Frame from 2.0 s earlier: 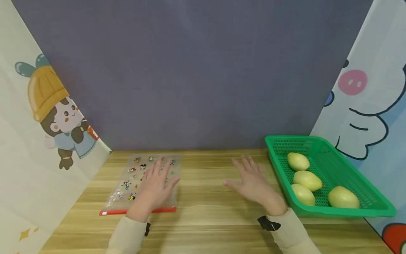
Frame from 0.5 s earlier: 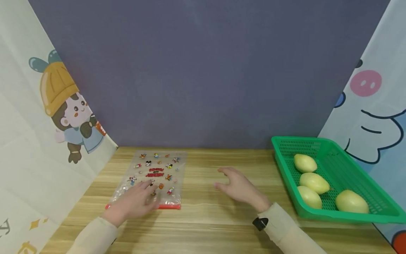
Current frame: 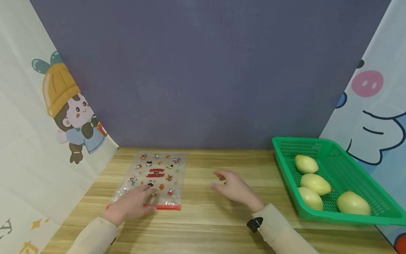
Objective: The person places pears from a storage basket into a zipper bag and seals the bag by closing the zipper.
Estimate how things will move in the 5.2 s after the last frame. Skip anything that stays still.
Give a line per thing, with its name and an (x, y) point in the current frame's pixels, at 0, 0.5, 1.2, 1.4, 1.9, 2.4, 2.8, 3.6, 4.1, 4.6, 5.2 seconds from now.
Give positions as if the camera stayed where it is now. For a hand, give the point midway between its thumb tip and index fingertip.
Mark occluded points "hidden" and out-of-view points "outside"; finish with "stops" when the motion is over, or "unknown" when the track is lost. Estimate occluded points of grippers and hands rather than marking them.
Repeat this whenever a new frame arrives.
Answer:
clear zipper bag with red seal: (153, 179) (153, 179) (153, 178) (153, 179) (156, 178) (160, 180) (163, 181) (167, 185) (170, 187) (176, 187) (181, 183)
left hand: (156, 201) (156, 205) (155, 202) (155, 201) (160, 195) (166, 194) (172, 195) (184, 193) (190, 184) (196, 172) (186, 159)
right hand: (213, 180) (208, 181) (200, 189) (197, 191) (190, 196) (185, 195) (183, 195) (193, 191) (198, 186) (203, 183) (209, 180)

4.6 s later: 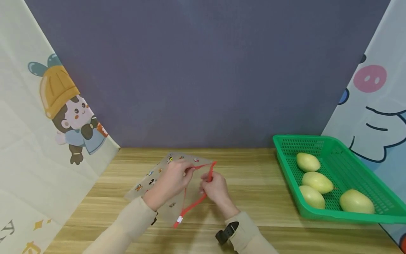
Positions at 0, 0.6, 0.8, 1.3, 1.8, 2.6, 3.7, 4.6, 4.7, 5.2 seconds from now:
clear zipper bag with red seal: (175, 188) (180, 183) (182, 180) (184, 176) (195, 174) (206, 177) stops
left hand: (195, 172) (186, 159) (182, 156) (179, 153) (181, 153) (196, 159) (202, 155) stops
right hand: (203, 183) (209, 180) (213, 177) (221, 172) (233, 163) (240, 155) (241, 155) (261, 165) (264, 165) (278, 166)

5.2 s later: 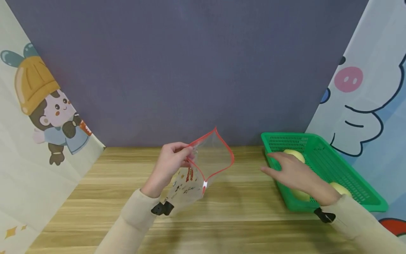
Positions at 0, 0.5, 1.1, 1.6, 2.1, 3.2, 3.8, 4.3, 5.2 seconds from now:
yellow pear: (301, 195) (301, 195) (301, 195) (301, 195) (301, 195) (295, 187) (296, 178) (296, 169) (288, 163)
right hand: (267, 161) (279, 162) (292, 166) (295, 173) (292, 181) (294, 188) (293, 180) (291, 168) (283, 158)

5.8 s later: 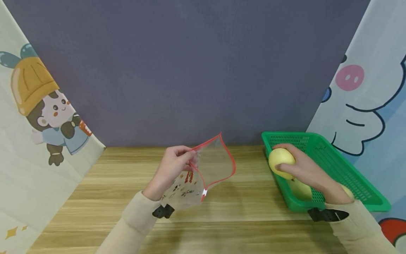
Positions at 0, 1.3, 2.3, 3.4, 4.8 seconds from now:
yellow pear: (282, 163) (248, 156) (228, 155) (217, 167) (189, 174)
right hand: (277, 157) (243, 152) (221, 152) (218, 157) (241, 146)

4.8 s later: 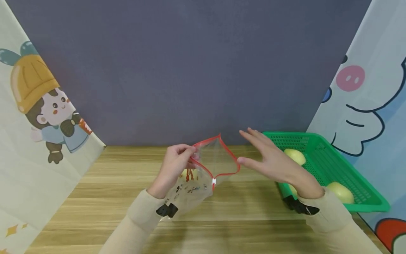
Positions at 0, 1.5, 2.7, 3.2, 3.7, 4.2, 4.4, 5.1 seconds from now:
yellow pear: (294, 190) (294, 190) (294, 190) (294, 190) (294, 190) (293, 182) (294, 183) (294, 172)
right hand: (242, 146) (278, 151) (297, 161) (296, 169) (294, 178) (293, 183) (292, 184) (294, 176)

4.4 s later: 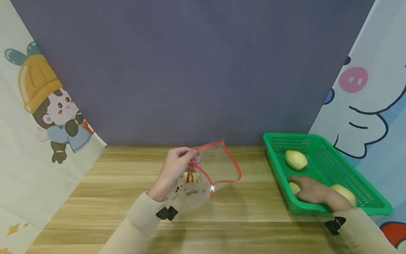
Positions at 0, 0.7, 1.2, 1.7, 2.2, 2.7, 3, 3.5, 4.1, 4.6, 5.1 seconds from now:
yellow pear: (297, 189) (298, 178) (298, 175) (296, 172) (290, 167) (283, 164) (276, 163) (265, 161) (256, 159) (249, 156) (240, 155)
right hand: (293, 190) (295, 181) (294, 177) (292, 174) (285, 168) (278, 163) (272, 162) (261, 160) (250, 158) (242, 155) (233, 154)

